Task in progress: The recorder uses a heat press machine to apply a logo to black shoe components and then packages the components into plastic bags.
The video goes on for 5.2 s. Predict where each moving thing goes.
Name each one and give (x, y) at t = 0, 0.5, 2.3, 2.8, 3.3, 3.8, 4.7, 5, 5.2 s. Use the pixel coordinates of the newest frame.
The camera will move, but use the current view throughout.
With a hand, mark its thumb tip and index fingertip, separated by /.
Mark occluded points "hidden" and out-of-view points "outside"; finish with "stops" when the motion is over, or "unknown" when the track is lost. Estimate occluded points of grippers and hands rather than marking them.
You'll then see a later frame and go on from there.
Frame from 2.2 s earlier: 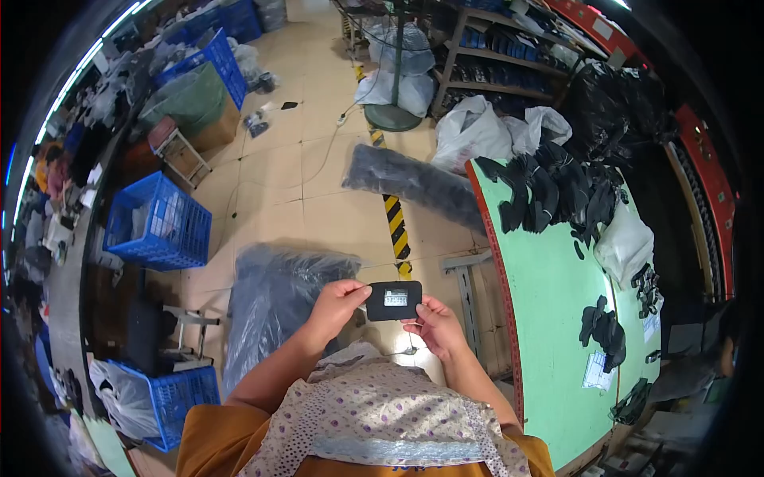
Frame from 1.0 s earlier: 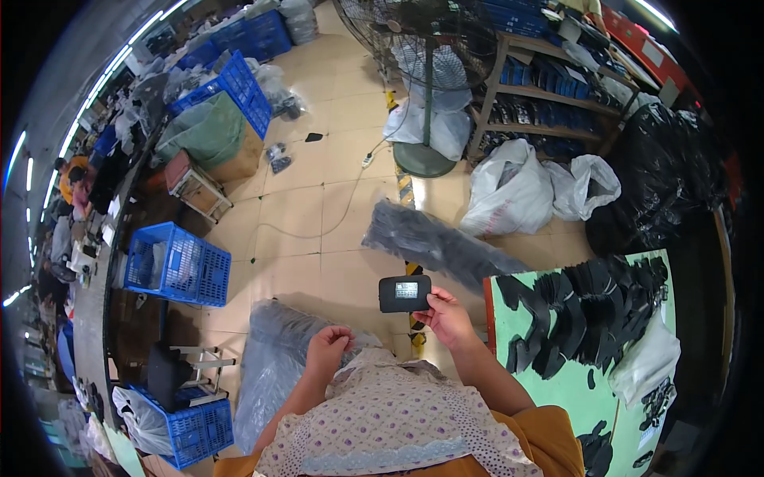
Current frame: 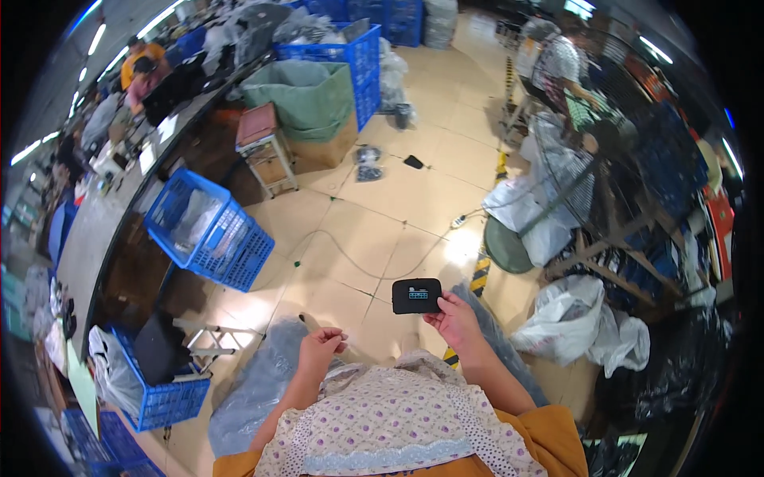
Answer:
small black device with screen: (417, 296) (354, 270) hidden hidden hidden hidden hidden hidden hidden
clear plastic bag of stacked black pieces with blue label: hidden hidden hidden (341, 45) (369, 68) (366, 69) (196, 101) (166, 129) (147, 126)
translucent plastic bag of shoe components: hidden hidden hidden hidden hidden hidden (221, 117) (201, 137) (177, 138)
left hand: (338, 339)/(339, 332) (336, 268)/(338, 267) (257, 246)/(262, 252) (232, 223)/(236, 227) (213, 194)/(213, 199) (246, 193)/(249, 198) (226, 100)/(221, 96) (197, 137)/(191, 138) (175, 130)/(171, 131)
right hand: (438, 300)/(431, 293) (363, 263)/(359, 265) (287, 184)/(286, 191) (319, 71)/(321, 72) (377, 69)/(384, 71) (367, 74)/(372, 73) (227, 99)/(225, 99) (196, 133)/(193, 134) (172, 132)/(171, 128)

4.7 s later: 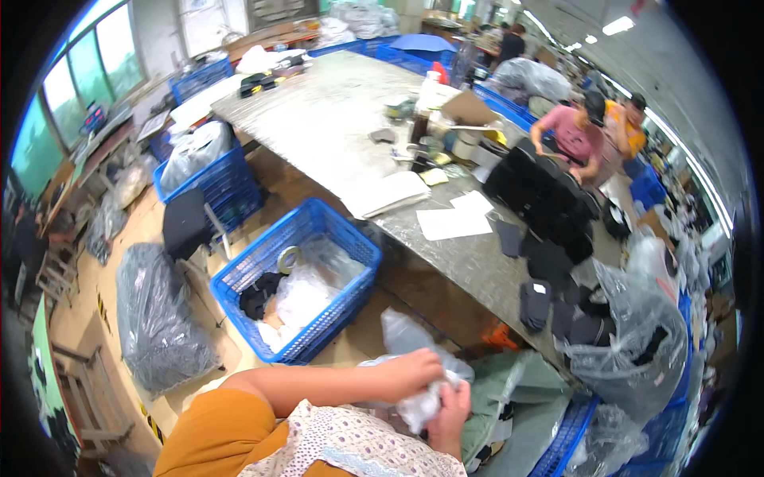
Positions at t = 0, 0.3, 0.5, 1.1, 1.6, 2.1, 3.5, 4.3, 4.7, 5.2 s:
clear plastic bag of stacked black pieces with blue label: (413, 341) (321, 283) (321, 231) (437, 172) (466, 167) (473, 168) (453, 184) (496, 210) (492, 225) (498, 235)
translucent plastic bag of shoe components: (382, 384) (324, 352) (316, 307) (421, 243) (443, 229) (444, 230) (420, 244) (421, 214) (441, 196) (441, 196)
left hand: (424, 393)/(441, 381) (334, 340)/(335, 328) (334, 298)/(339, 287) (445, 225)/(446, 213) (454, 218)/(455, 210) (459, 211)/(452, 211) (424, 239)/(426, 237) (419, 197)/(414, 183) (515, 168)/(514, 172) (451, 249)/(463, 242)
right hand: (441, 387)/(449, 379) (344, 337)/(348, 328) (354, 282)/(366, 278) (446, 215)/(459, 211) (461, 213)/(462, 207) (462, 218)/(470, 216) (462, 243)/(466, 225) (528, 222)/(526, 218) (510, 261)/(505, 253) (518, 297)/(529, 298)

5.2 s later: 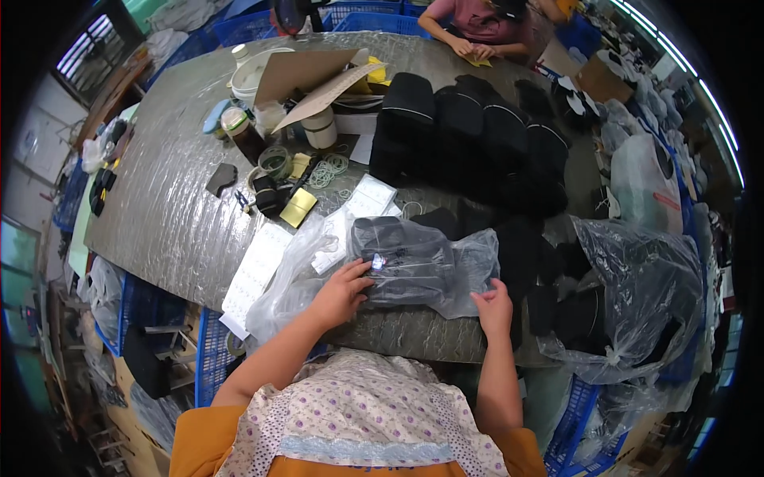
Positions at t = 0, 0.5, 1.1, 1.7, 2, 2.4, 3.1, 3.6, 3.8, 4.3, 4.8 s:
clear plastic bag of stacked black pieces with blue label: (412, 266) (411, 262) (405, 258) (401, 260) (399, 260) (398, 258) (395, 257) (395, 253) (394, 252) (387, 251) (386, 253)
flat black fabric shoe piece: (514, 324) (514, 324) (514, 324) (514, 324) (514, 324) (514, 324) (514, 324) (514, 324) (514, 324) (514, 324) (497, 321)
left hand: (361, 300)/(372, 284) (358, 291)/(363, 276) (420, 297)/(429, 286) (401, 303)/(412, 300) (403, 304)/(413, 300) (414, 298)/(415, 293) (416, 294)/(414, 293) (421, 289)/(421, 280) (416, 287)/(420, 279) (418, 283)/(430, 278) (406, 293)/(411, 292)
right hand: (476, 298)/(491, 288) (468, 309)/(474, 310) (428, 290)/(443, 282) (425, 304)/(430, 298) (424, 303)/(428, 299) (425, 299)/(429, 295) (426, 307)/(429, 304) (421, 307)/(420, 303) (418, 311)/(419, 308) (433, 315)/(431, 311) (502, 326)/(510, 314)

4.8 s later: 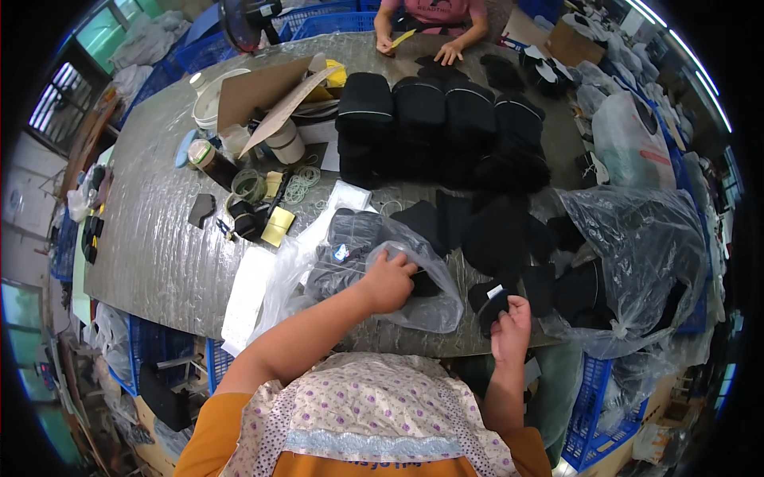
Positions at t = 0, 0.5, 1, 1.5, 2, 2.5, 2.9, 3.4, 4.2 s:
clear plastic bag of stacked black pieces with blue label: (370, 259) (343, 268) stops
translucent plastic bag of shoe components: (284, 290) (277, 330) (245, 348) (180, 386) (241, 370) (233, 367) (223, 367) (227, 361) (241, 363)
flat black fabric shoe piece: (493, 310) (361, 336) (351, 371) stops
left hand: (397, 294)/(403, 292) (270, 314)/(260, 303) (299, 354)/(296, 348) (266, 399)/(265, 385) (304, 368)/(307, 364) (299, 318)/(295, 314) (296, 323)/(290, 314) (307, 321)/(296, 314) (306, 331)/(302, 318)
right hand: (499, 314)/(506, 301) (365, 324)/(362, 313) (325, 337)/(317, 306) (303, 329)/(308, 325) (311, 331)/(323, 324) (307, 365)/(300, 352) (318, 364)/(310, 360) (313, 351)/(305, 349) (306, 392)/(298, 390)

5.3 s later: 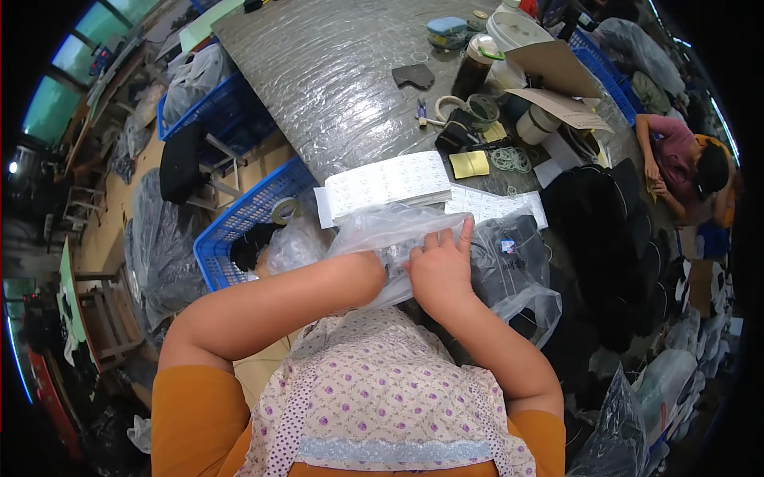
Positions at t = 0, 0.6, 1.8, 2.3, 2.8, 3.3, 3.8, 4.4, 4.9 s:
translucent plastic bag of shoe components: (394, 244) (388, 252) (413, 251) (416, 244) (416, 244) (425, 237) (422, 257) (410, 249) (407, 243)
left hand: (360, 286)/(357, 286) (381, 278)/(395, 262) (395, 268)/(400, 267) (404, 253)/(407, 245) (423, 250)/(415, 246) (412, 211)/(418, 208) (381, 288)/(381, 280) (393, 254)/(399, 251) (390, 235)/(398, 230)
right hand: (411, 270)/(422, 255) (423, 262)/(428, 247) (463, 284)/(459, 262) (460, 269)/(459, 237) (463, 265)/(464, 246) (477, 280)/(477, 267) (467, 306)/(474, 293) (454, 314)/(458, 304) (446, 307)/(449, 295)

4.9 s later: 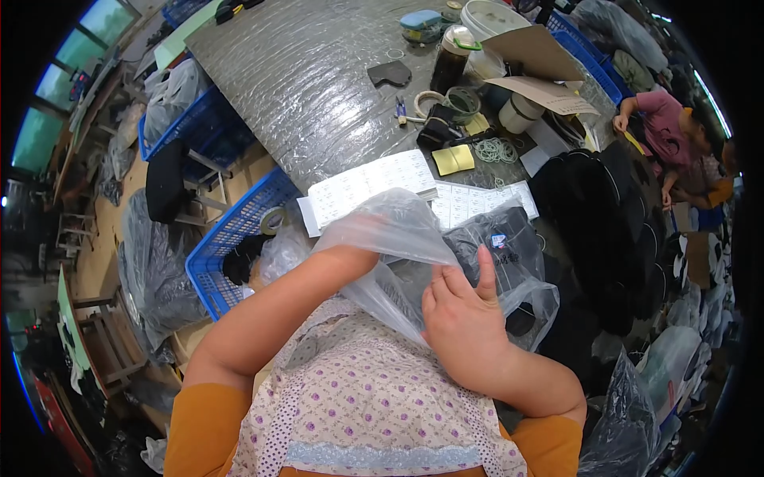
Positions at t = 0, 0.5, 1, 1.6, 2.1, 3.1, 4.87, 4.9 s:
translucent plastic bag of shoe components: (394, 248) (385, 249) (376, 247) (379, 238) (378, 240) (357, 241) (414, 233) (414, 231)
left hand: (376, 241)/(384, 234) (348, 294)/(361, 281) (358, 243)/(365, 235) (348, 228)/(353, 224) (358, 227)/(357, 224) (327, 240)/(343, 227) (395, 214)/(401, 211) (399, 209)/(405, 204)
right hand: (438, 310)/(440, 298) (399, 243)/(405, 214) (393, 277)/(390, 264) (399, 286)/(390, 281) (391, 304)/(384, 301) (376, 231)/(371, 216) (445, 245)/(440, 237) (444, 245)/(440, 237)

